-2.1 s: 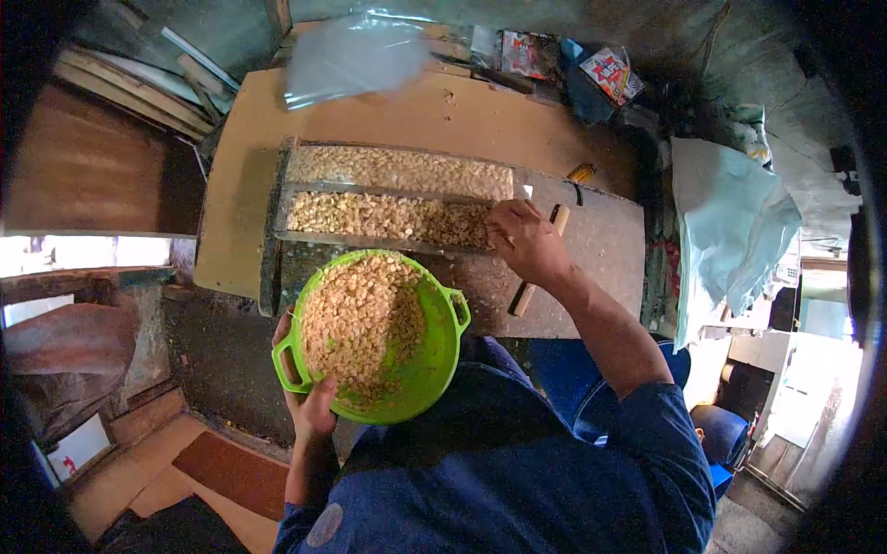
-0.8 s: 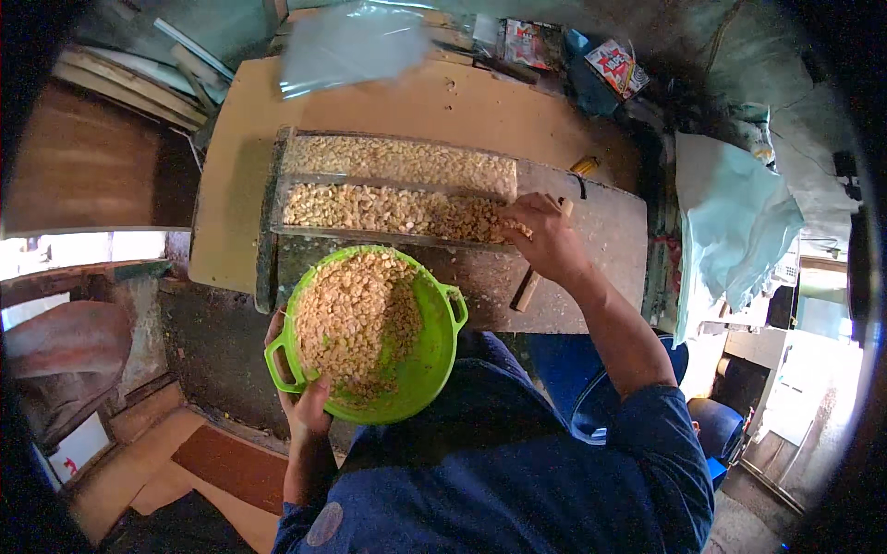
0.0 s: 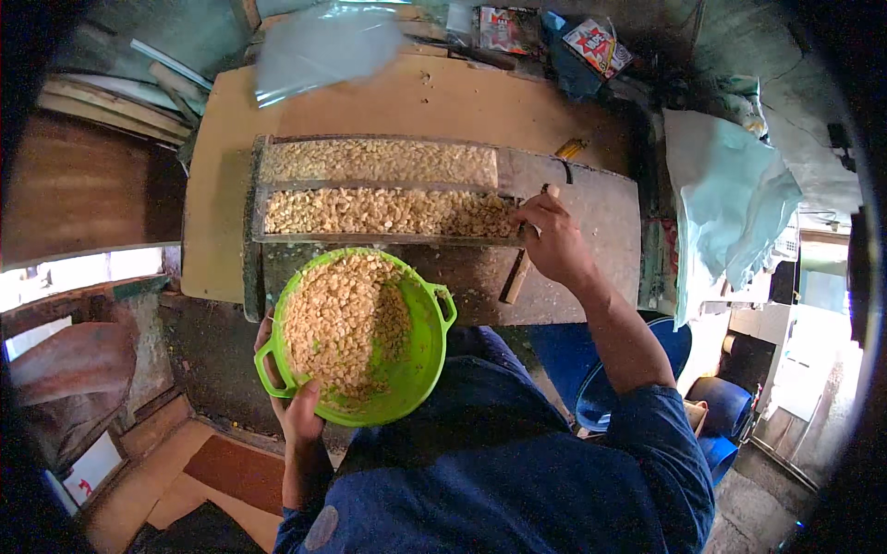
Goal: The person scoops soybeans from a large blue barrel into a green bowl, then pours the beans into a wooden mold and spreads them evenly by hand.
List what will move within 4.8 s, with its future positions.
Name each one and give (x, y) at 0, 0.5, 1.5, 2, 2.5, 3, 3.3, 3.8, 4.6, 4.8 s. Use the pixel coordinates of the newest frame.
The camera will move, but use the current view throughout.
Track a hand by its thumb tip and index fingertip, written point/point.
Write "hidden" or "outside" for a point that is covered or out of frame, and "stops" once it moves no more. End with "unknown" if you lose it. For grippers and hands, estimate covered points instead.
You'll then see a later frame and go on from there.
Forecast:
green plastic colander bowl: (359, 337) (362, 337) (357, 340) (348, 343) (297, 350) (188, 305) (169, 256) (197, 234) stops
wooden stick: (529, 247) (529, 247) (529, 247) (529, 247) (529, 247) (529, 247) (529, 247) (529, 247) (549, 249) (568, 254)
left hand: (307, 380)/(267, 336) (312, 383)/(267, 332) (308, 381)/(269, 342) (299, 390)/(262, 357) (245, 403)/(231, 377) (182, 355)/(173, 325) (168, 302)/(161, 281) (183, 277)/(182, 259) (190, 314)/(179, 310) (261, 303)/(229, 265)
right hand: (532, 225)/(518, 213) (523, 218)/(507, 201) (539, 229)/(520, 212) (529, 231)/(523, 216) (486, 203)/(481, 195) (476, 205)/(468, 191) (502, 204)/(504, 191) (548, 239)/(562, 230) (548, 266)/(552, 267) (562, 275)/(561, 269)

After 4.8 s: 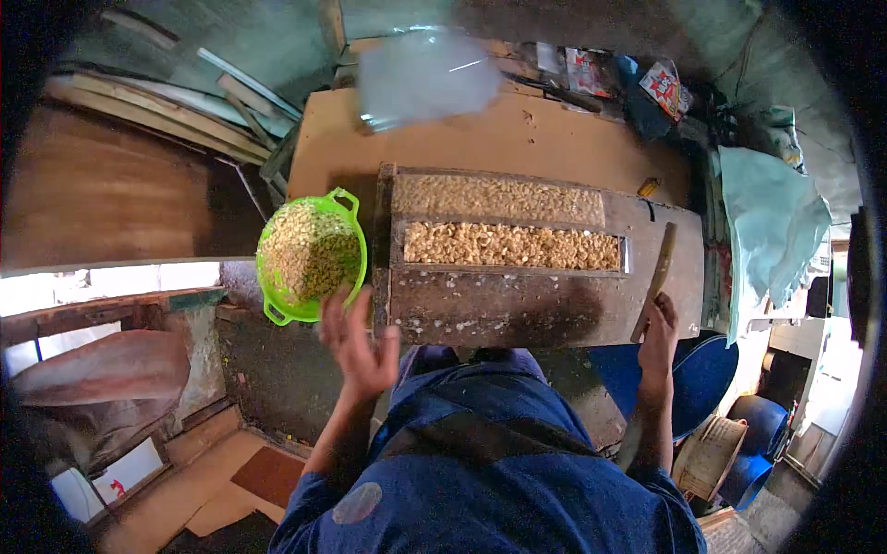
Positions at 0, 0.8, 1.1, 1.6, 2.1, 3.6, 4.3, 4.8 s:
wooden stick: (656, 283) (440, 278) (451, 276) (444, 284) (464, 280) (557, 289) (586, 287) (606, 293)
left hand: (390, 328)/(359, 291) (427, 320)/(410, 265) (421, 295)/(397, 247) (404, 303)/(394, 255) stops
right hand: (647, 299)/(645, 294) (441, 305)/(446, 297) (452, 303)/(453, 295) (448, 312)/(451, 305) (461, 310)/(467, 305) (558, 311)/(560, 305) (582, 309)/(581, 306) (601, 316)/(600, 311)

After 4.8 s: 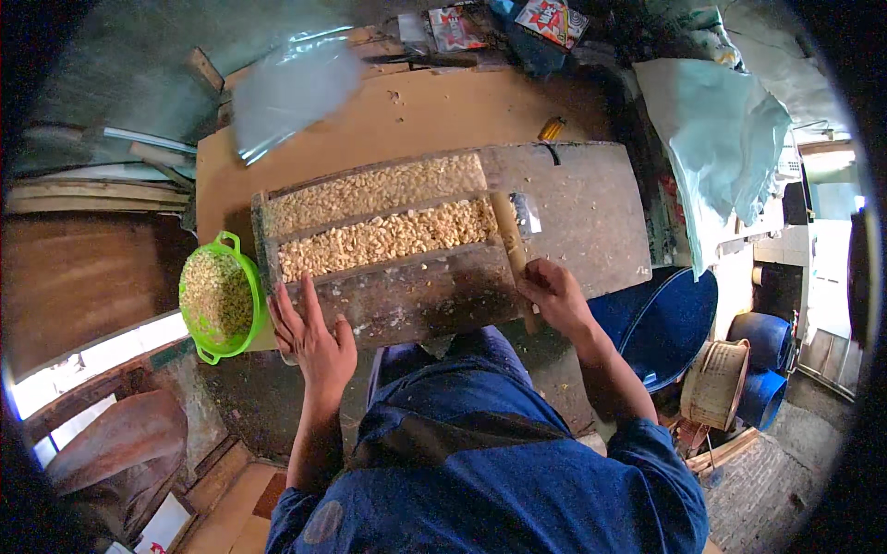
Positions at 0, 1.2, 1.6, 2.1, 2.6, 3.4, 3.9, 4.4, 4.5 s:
wooden stick: (517, 260) (524, 284) (510, 294) (543, 277) (532, 290) (540, 258) (563, 252) stops
left hand: (333, 319)/(303, 276) (403, 316)/(392, 275) (402, 318)/(392, 276) (401, 320)/(393, 275) (402, 318)/(392, 274) (405, 320)/(392, 275) (408, 317)/(390, 271) stops
right hand: (520, 285)/(521, 279) (528, 303)/(528, 303) (518, 317)/(517, 313) (543, 305)/(542, 303) (537, 316)/(537, 313) (542, 275)/(539, 274) (569, 262)/(574, 255) (505, 268)/(504, 253) (506, 268)/(506, 253)

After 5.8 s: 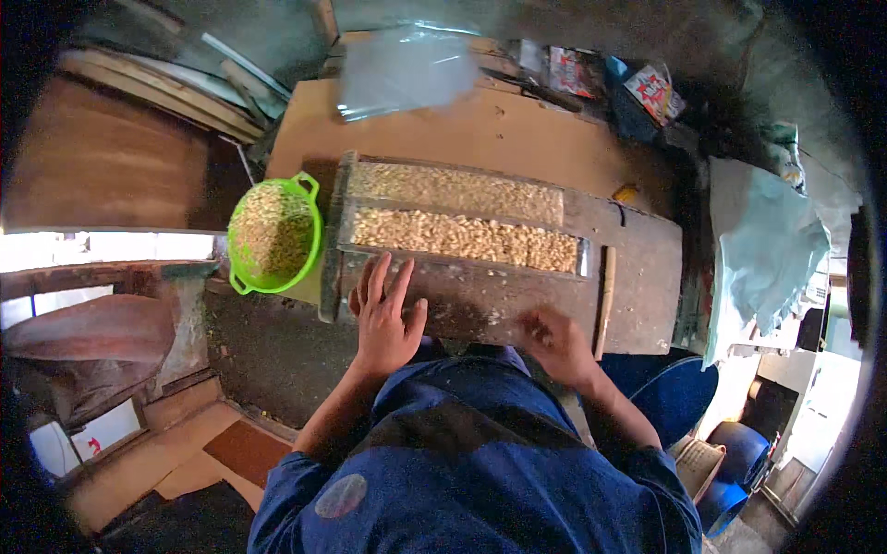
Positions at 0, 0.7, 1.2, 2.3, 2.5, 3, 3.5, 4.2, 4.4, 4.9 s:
left hand: (422, 304)/(413, 261) (395, 269)/(368, 227) (409, 289)/(394, 242) (378, 264)/(374, 226) (377, 265)/(371, 225) (376, 263)/(371, 225) (380, 266)/(371, 224) (365, 239)/(371, 224) (364, 231)/(370, 219) (362, 230)/(368, 219)
right hand: (524, 335)/(520, 323) (535, 379)/(521, 378) (389, 280)/(387, 231) (573, 275)/(607, 266) (560, 277)/(592, 263) (533, 294)/(554, 266) (541, 278)/(572, 253) (572, 276)/(571, 257) (578, 265)/(578, 253) (571, 269)/(574, 255)

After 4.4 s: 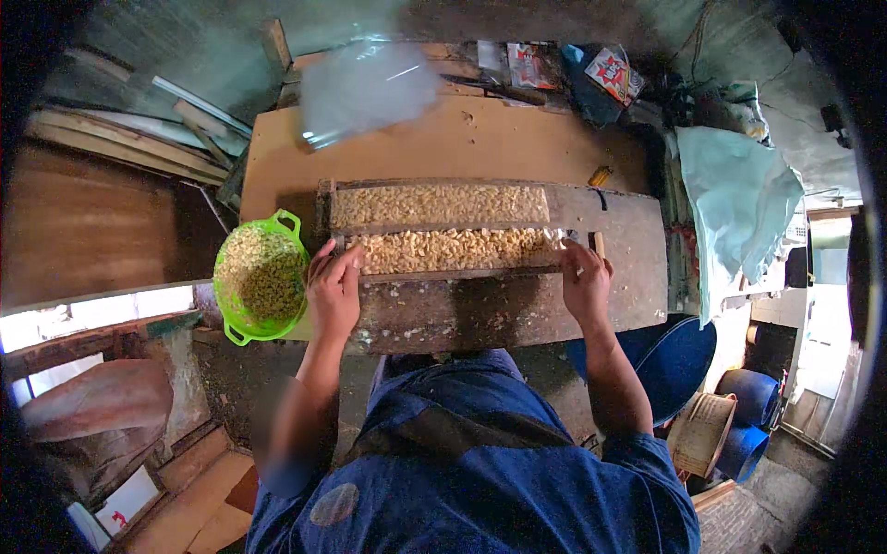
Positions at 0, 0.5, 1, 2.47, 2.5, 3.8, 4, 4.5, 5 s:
left hand: (354, 260)/(357, 247) (351, 259)/(355, 247) (350, 262)/(354, 255) (456, 300)/(447, 253) (450, 300)/(441, 253) (387, 286)/(364, 233) (401, 269)/(386, 223) (437, 263)/(431, 223) (450, 259)/(458, 236)
right hand: (569, 256)/(567, 244) (563, 261)/(563, 247) (558, 264)/(552, 255) (492, 281)/(496, 248) (483, 282)/(488, 248) (402, 265)/(387, 251) (430, 277)/(412, 259) (562, 267)/(567, 236) (545, 266)/(547, 233)

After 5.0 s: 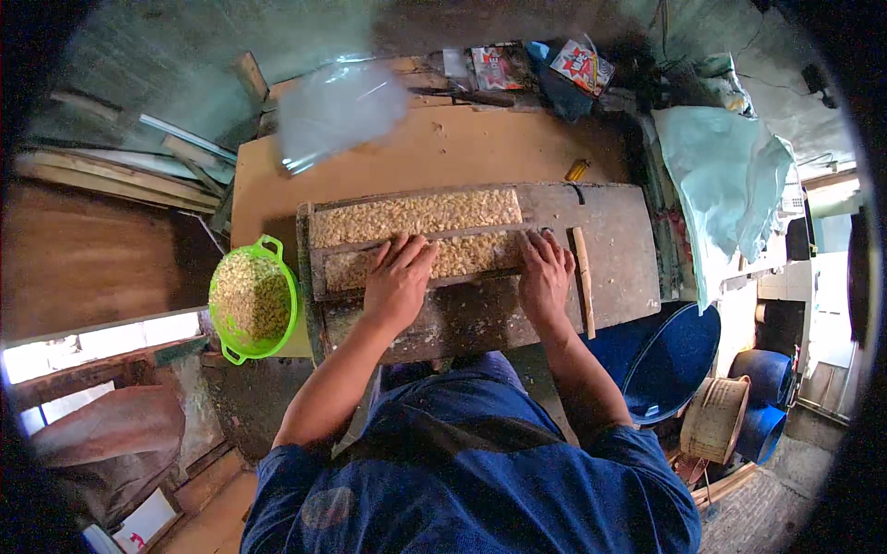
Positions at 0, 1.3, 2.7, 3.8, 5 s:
small black tool: (579, 195) (579, 195) (579, 195) (577, 189) (482, 261)
left hand: (426, 269)/(432, 246) (386, 283)/(387, 256) (443, 302)/(452, 271) (436, 301)/(440, 269) (427, 302)/(443, 273)
right hand: (525, 267)/(523, 233) (478, 268)/(471, 244) (481, 388)/(465, 367) (583, 194)/(587, 193) (496, 270)/(497, 259)

